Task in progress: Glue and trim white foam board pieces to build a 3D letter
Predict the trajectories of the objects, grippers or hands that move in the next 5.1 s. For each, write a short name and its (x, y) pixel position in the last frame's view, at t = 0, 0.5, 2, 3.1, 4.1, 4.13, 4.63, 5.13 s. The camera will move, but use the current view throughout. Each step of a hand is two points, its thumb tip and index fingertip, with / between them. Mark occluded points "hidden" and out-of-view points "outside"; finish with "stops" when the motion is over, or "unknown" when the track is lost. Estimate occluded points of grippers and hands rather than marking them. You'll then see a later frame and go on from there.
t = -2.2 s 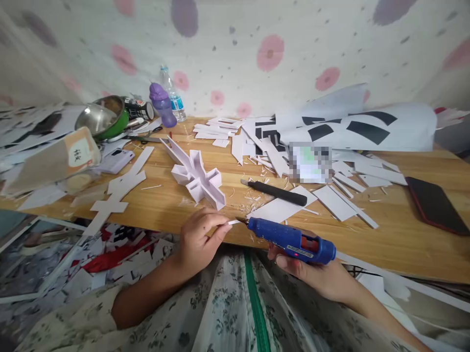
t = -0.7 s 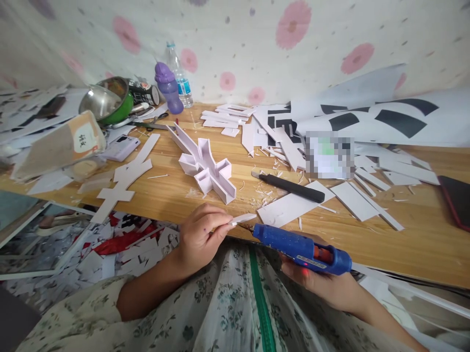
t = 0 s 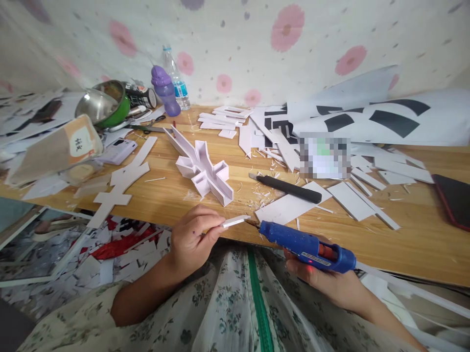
blue hot glue gun: (306, 247) (315, 248) (318, 250) (299, 260) (315, 257) (315, 257) (426, 260) (433, 231)
small white foam board strip: (235, 221) (231, 220) (232, 217) (237, 210) (236, 214) (235, 214) (237, 220) (236, 207)
left hand: (222, 223)/(225, 224) (218, 223)/(216, 223) (224, 221)/(217, 222) (227, 220)/(222, 221) (228, 224)/(222, 230) (228, 224)/(222, 229) (224, 224)/(221, 220) unknown
right hand: (287, 259)/(289, 256) (294, 261)/(297, 266) (294, 265)/(298, 268) (281, 269)/(290, 277) (289, 262)/(304, 276) (289, 262)/(304, 276) (381, 256)/(366, 246) (441, 247)/(443, 232)

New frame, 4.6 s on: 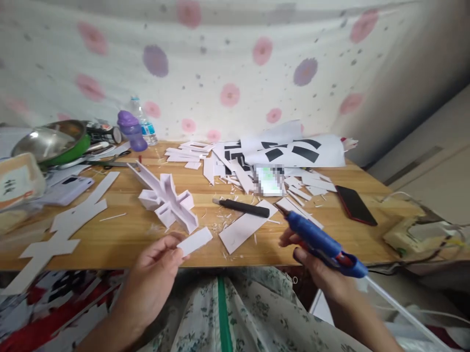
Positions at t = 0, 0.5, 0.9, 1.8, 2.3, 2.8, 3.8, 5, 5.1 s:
blue hot glue gun: (322, 244) (342, 226) (341, 230) (335, 223) stops
small white foam board strip: (195, 242) (194, 229) (194, 220) (184, 221) (183, 222) (187, 221) (186, 223) (180, 209) (183, 210)
right hand: (297, 248)/(291, 243) (347, 236)/(346, 225) (360, 232)/(348, 217) (255, 174)/(268, 166) (255, 176)/(270, 167) (256, 175)/(270, 167) (288, 182)/(283, 179) (210, 203)/(199, 207) (205, 202)/(196, 204)

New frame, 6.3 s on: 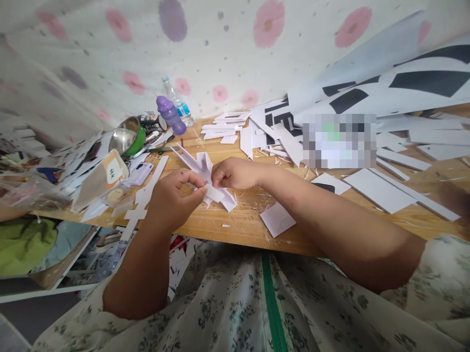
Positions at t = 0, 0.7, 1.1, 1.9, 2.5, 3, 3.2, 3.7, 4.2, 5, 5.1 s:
small white foam board strip: (214, 194) (220, 194) (221, 195) (224, 196) (226, 198) (227, 200) (228, 200) hidden hidden hidden hidden
left hand: (203, 187)/(202, 189) (210, 188)/(209, 191) (213, 187)/(211, 191) (216, 189)/(215, 192) (219, 191)/(219, 195) (219, 193)/(221, 197) (219, 194)/(222, 199) (220, 196)/(223, 201) stops

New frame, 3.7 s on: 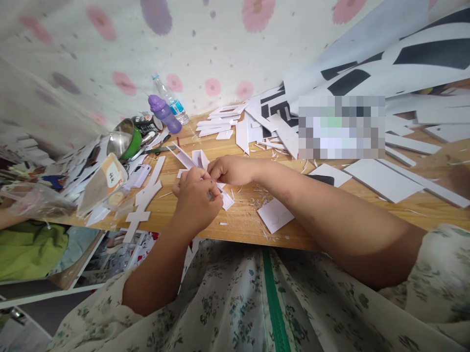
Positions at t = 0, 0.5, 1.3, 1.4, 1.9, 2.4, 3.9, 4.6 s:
left hand: (215, 194)/(217, 199) (217, 197)/(219, 201) (216, 196)/(219, 201) (217, 196)/(219, 201) (223, 209)/(211, 196) (223, 203)/(209, 200) (221, 206)/(213, 204) (225, 207)/(216, 212)

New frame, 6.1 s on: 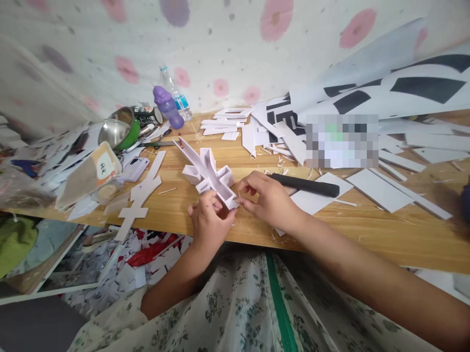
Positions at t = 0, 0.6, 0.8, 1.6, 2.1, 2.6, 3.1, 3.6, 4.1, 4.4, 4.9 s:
left hand: (231, 208)/(219, 196) (232, 209)/(228, 194) (232, 208)/(228, 194) (230, 209)/(227, 193) (229, 216)/(222, 197) (221, 217)/(223, 224) (233, 225)/(230, 228) (232, 220)/(233, 225) (239, 241)/(230, 256) (245, 251)/(231, 256) (229, 237)/(226, 252)
right hand: (242, 198)/(241, 195) (235, 204)/(234, 200) (236, 203)/(234, 198) (238, 205)/(229, 205) (270, 192)/(261, 185) (260, 218)/(251, 216) (243, 225)/(244, 230) (248, 230)/(246, 237) (244, 249)/(233, 244) (245, 256)/(239, 258) (250, 225)/(233, 216)

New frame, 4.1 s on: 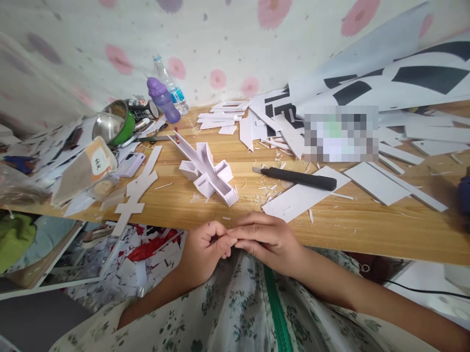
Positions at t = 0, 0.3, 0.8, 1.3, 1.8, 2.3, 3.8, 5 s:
thin white foam sliver: (342, 197) (342, 197) (342, 197) (342, 197) (342, 197) (342, 197) (342, 199) (234, 186)
left hand: (234, 234)/(225, 250) (240, 244)/(226, 249) (224, 230)/(222, 246) (226, 217)/(238, 208) (189, 205)/(191, 208) (176, 200)/(176, 205) (198, 207)/(204, 199) (214, 204)/(226, 189)
right hand: (239, 242)/(227, 237) (239, 249)/(233, 251) (246, 219)/(229, 210) (242, 228)/(234, 234) (242, 223)/(235, 225) (279, 190)/(272, 190) (368, 205)/(353, 207) (246, 183)/(238, 187)

